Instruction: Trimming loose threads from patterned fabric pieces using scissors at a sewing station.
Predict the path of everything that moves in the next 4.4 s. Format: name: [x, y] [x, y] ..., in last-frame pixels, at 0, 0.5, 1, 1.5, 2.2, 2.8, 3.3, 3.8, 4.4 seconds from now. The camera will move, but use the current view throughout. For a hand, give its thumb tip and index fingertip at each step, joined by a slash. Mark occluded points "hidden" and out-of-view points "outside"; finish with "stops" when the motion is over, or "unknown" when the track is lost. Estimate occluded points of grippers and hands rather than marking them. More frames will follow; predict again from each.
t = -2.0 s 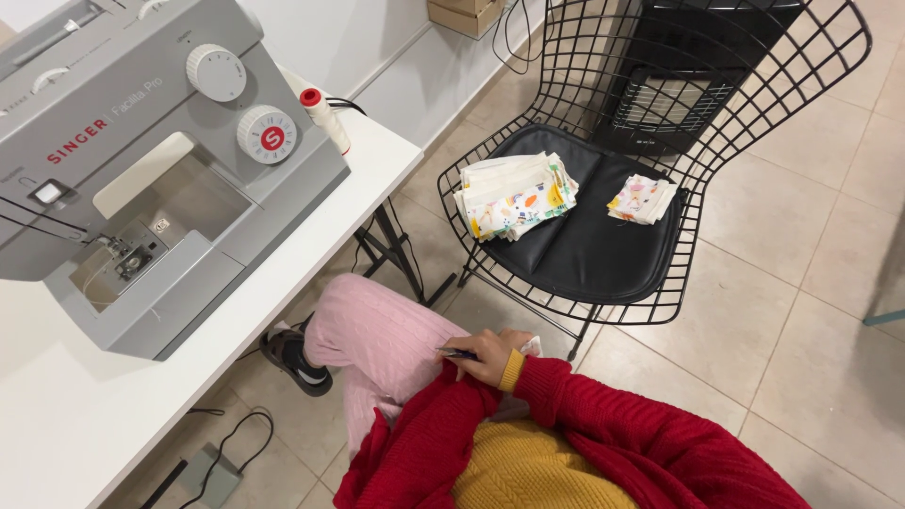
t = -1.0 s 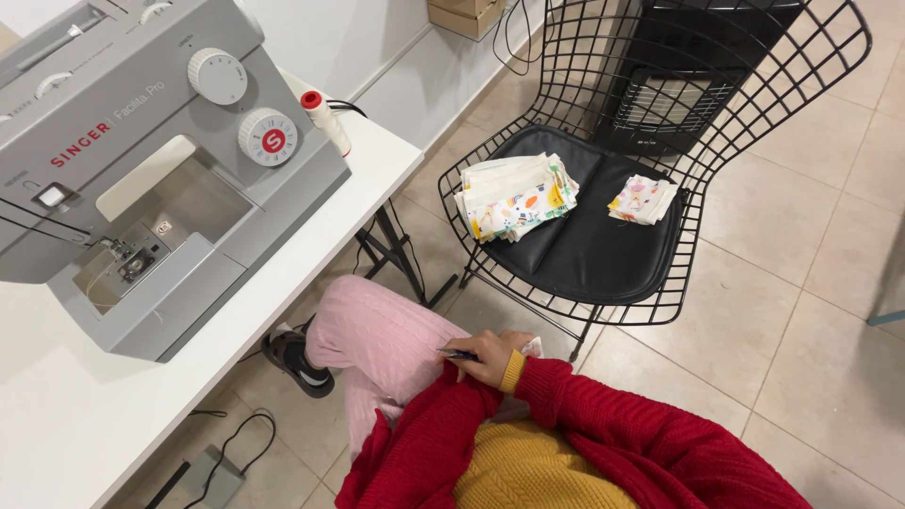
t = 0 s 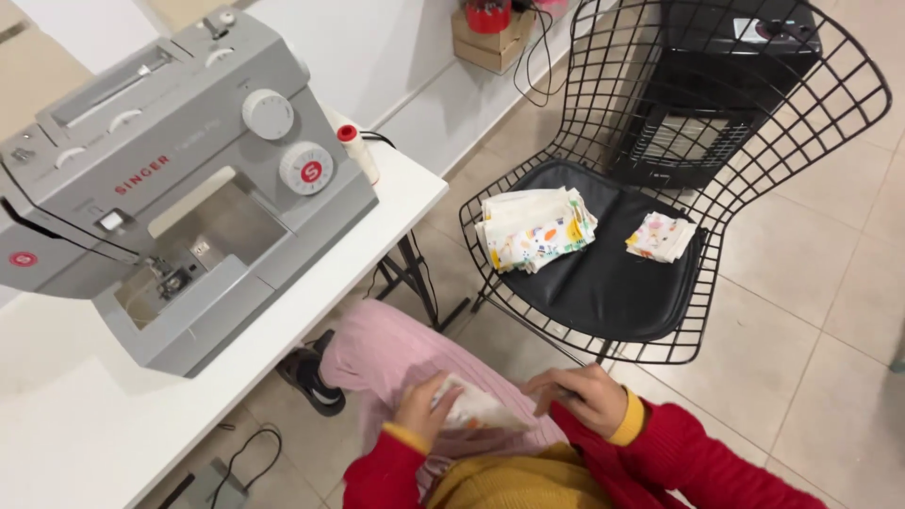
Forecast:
dark thread snips: [560, 392] [464, 422] [511, 417] hidden hidden [425, 426] stops
white patterned fabric piece: [478, 409] [456, 383] [441, 412] [524, 383] [536, 387] stops
left hand: [460, 392]/[456, 382] [450, 373]/[450, 374] [430, 385]/[424, 381] [530, 384]/[529, 377] stops
right hand: [562, 398]/[529, 392] [463, 430]/[437, 433] [514, 416]/[479, 413] [416, 454]/[399, 457] [400, 453]/[400, 457] [405, 438]/[404, 448] stops

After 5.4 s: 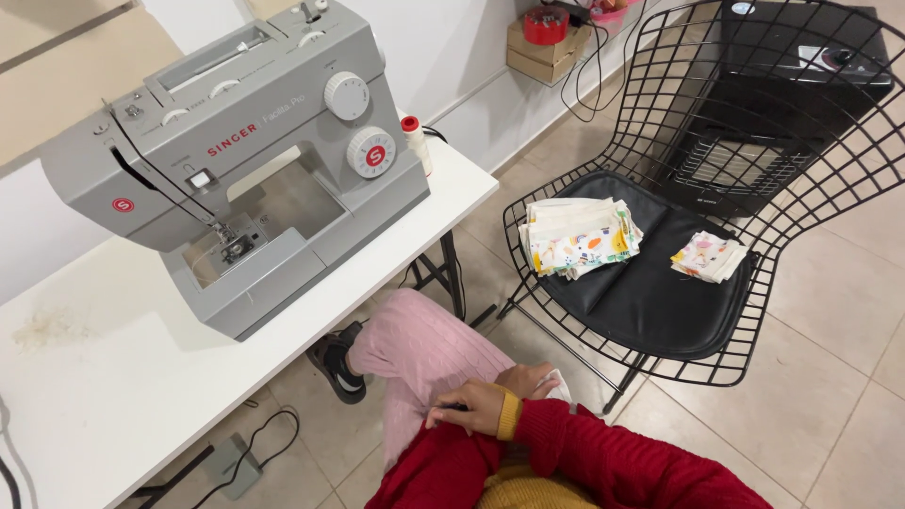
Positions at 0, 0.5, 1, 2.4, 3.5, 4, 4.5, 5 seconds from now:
dark thread snips: [454, 406] [458, 403] [454, 406] [454, 410] [453, 409] [455, 407] [475, 386] [578, 419]
left hand: [559, 383]/[547, 377] [561, 382]/[551, 377] [560, 387]/[551, 380] [558, 390]/[548, 383] [558, 387]/[548, 382] [558, 386]/[549, 379] [552, 381]/[544, 372] [543, 371]/[534, 368]
right hand: [436, 417]/[432, 428] [441, 414]/[435, 422] [437, 416]/[433, 424] [436, 418]/[432, 428] [436, 417]/[432, 427] [436, 416]/[432, 425] [464, 395]/[470, 415] [570, 428]/[574, 450]

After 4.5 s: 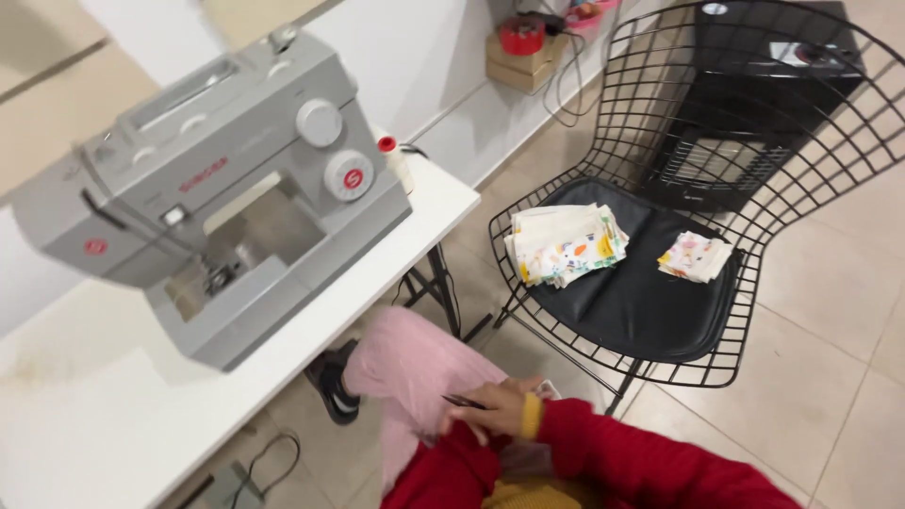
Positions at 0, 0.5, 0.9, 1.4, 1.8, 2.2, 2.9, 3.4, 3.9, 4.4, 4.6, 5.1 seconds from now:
dark thread snips: [467, 403] [576, 424] [580, 417] [566, 360] [513, 392] [426, 445] [433, 440] [432, 439] [430, 449] [431, 441] [438, 427] [604, 315]
white patterned fabric piece: [547, 392] [537, 387] [536, 391] [533, 389] [539, 383] [539, 397] [535, 395] [535, 396] [540, 404] [535, 394] [534, 391] [531, 347]
left hand: [546, 389]/[538, 381] [535, 380]/[527, 378] [535, 380]/[530, 378] [536, 379]/[529, 375] [534, 380]/[526, 368] [538, 382]/[533, 376] [538, 381]/[529, 378] [534, 384]/[531, 379] [537, 387]/[530, 382] [536, 382]/[529, 378] [536, 383]/[530, 378] [554, 335]/[540, 322]
right hand: [456, 414]/[463, 432] [570, 434]/[575, 456] [564, 409]/[559, 422] [557, 355]/[545, 369] [487, 400]/[481, 400] [429, 452]/[419, 445] [432, 444]/[429, 442] [432, 447]/[427, 445] [433, 450]/[426, 444] [432, 445]/[427, 441] [434, 439]/[428, 440] [572, 311]/[557, 299]

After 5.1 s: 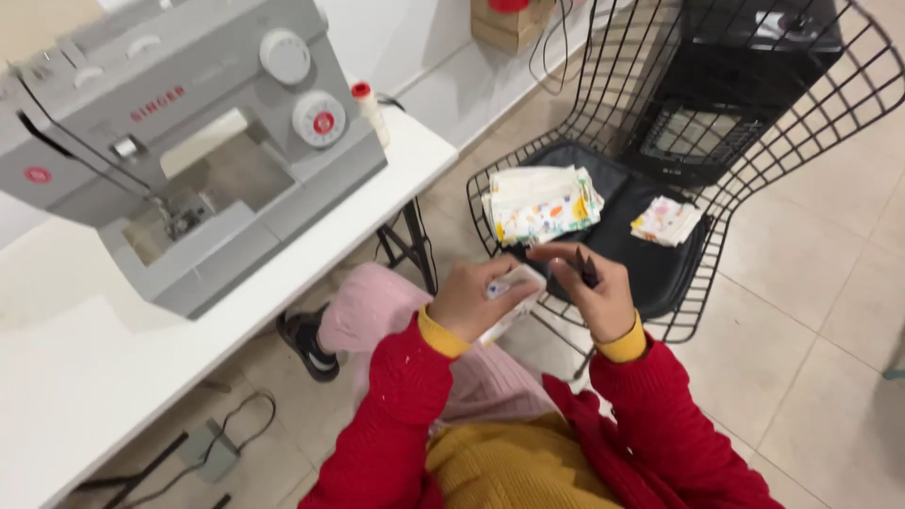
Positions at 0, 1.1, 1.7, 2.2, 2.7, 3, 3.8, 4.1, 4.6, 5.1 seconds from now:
dark thread snips: [585, 269] [580, 296] [579, 295] [578, 295] [578, 296] [579, 292] [566, 283] [565, 283] [597, 273] [583, 282]
white patterned fabric piece: [509, 300] [528, 298] [534, 312] [534, 311] [541, 316] [541, 316] [526, 282] [523, 273] [520, 301] [528, 324]
left hand: [533, 288]/[520, 275] [529, 274]/[533, 261] [537, 280]/[541, 268] [541, 287]/[542, 269] [544, 288]/[544, 272] [545, 289]/[546, 271] [529, 273]/[531, 257] [527, 273]/[528, 256] [523, 279]/[525, 265] [528, 299]/[521, 285]
right hand: [552, 264]/[538, 252] [567, 302]/[575, 287] [560, 304]/[567, 291] [558, 303]/[564, 293] [558, 304]/[567, 300] [559, 301]/[568, 300] [545, 288]/[554, 290] [545, 283]/[549, 291] [554, 285]/[555, 263] [549, 287]/[551, 287]

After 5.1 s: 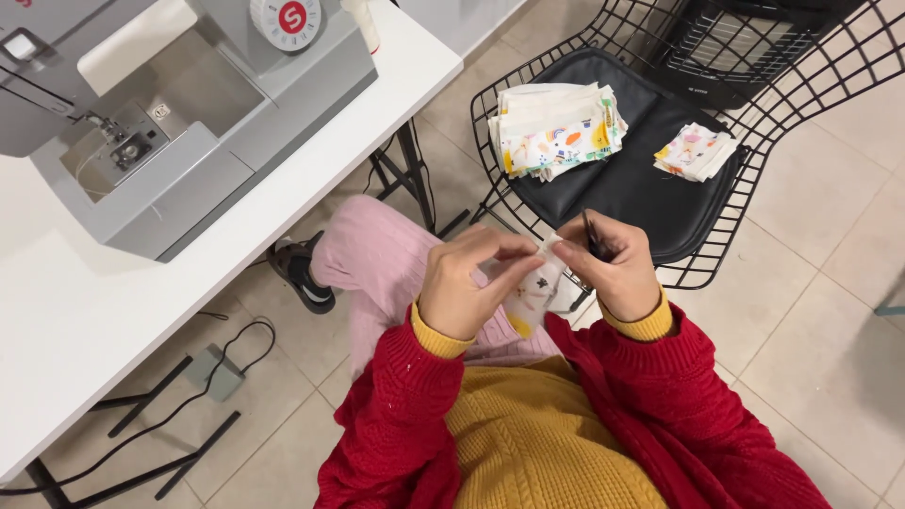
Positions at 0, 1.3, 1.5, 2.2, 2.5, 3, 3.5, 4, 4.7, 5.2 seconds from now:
dark thread snips: [597, 243] [578, 265] [589, 260] [599, 257] [592, 257] [605, 247] [607, 249] [577, 260] [633, 203] [640, 225]
white patterned fabric piece: [534, 290] [532, 307] [533, 305] [533, 297] [488, 276] [477, 261] [517, 272] [555, 306] [546, 254] [539, 279]
left hand: [537, 264]/[529, 249] [538, 270]/[538, 262] [536, 269]/[536, 260] [547, 274]/[531, 253] [451, 229]/[447, 222] [387, 212]/[385, 209] [434, 218]/[434, 208] [540, 290]/[539, 258] [539, 253]/[537, 247] [535, 291]/[530, 283]
right hand: [559, 248]/[561, 248] [550, 270]/[566, 256] [569, 261]/[580, 251] [556, 268]/[554, 259] [558, 274]/[557, 261] [568, 259]/[558, 248] [580, 257]/[572, 222] [560, 265]/[541, 225] [633, 211]/[642, 197] [492, 255]/[491, 221]

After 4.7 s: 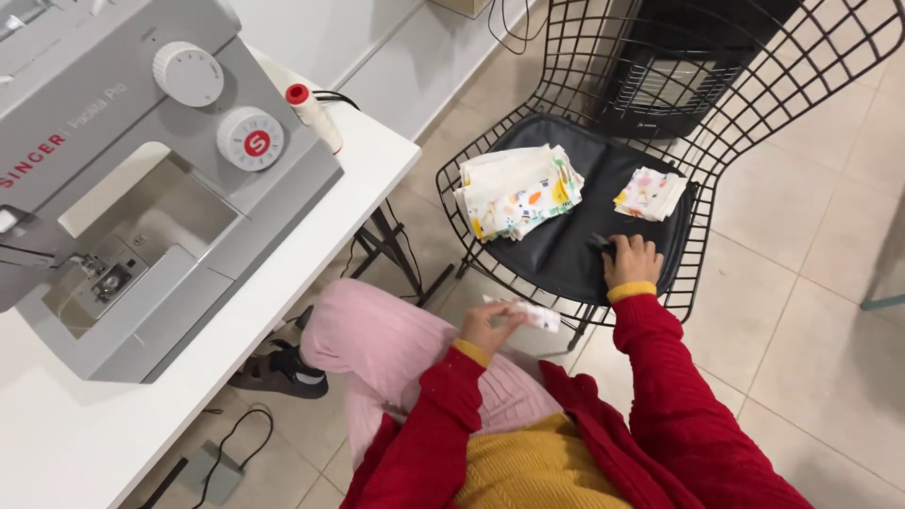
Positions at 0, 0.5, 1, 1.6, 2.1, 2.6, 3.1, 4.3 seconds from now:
dark thread snips: [607, 245] [617, 264] [617, 264] [617, 264] [617, 264] [617, 264] [617, 264] hidden
white patterned fabric piece: [529, 314] [528, 337] [527, 358] [526, 359] [527, 358] [528, 358] [517, 326] [519, 214]
left hand: [522, 314]/[519, 307] [528, 348]/[522, 339] [524, 346]/[518, 336] [524, 347]/[517, 338] [525, 347]/[519, 340] [522, 344]/[511, 338] [499, 293]/[487, 279] [518, 240]/[508, 206]
right hand: [607, 254]/[612, 240] [475, 328]/[468, 295] [423, 430]/[419, 428] [427, 431]/[421, 430] [429, 431]/[422, 431] [430, 420]/[423, 411] [507, 279]/[507, 279] [530, 212]/[532, 180]

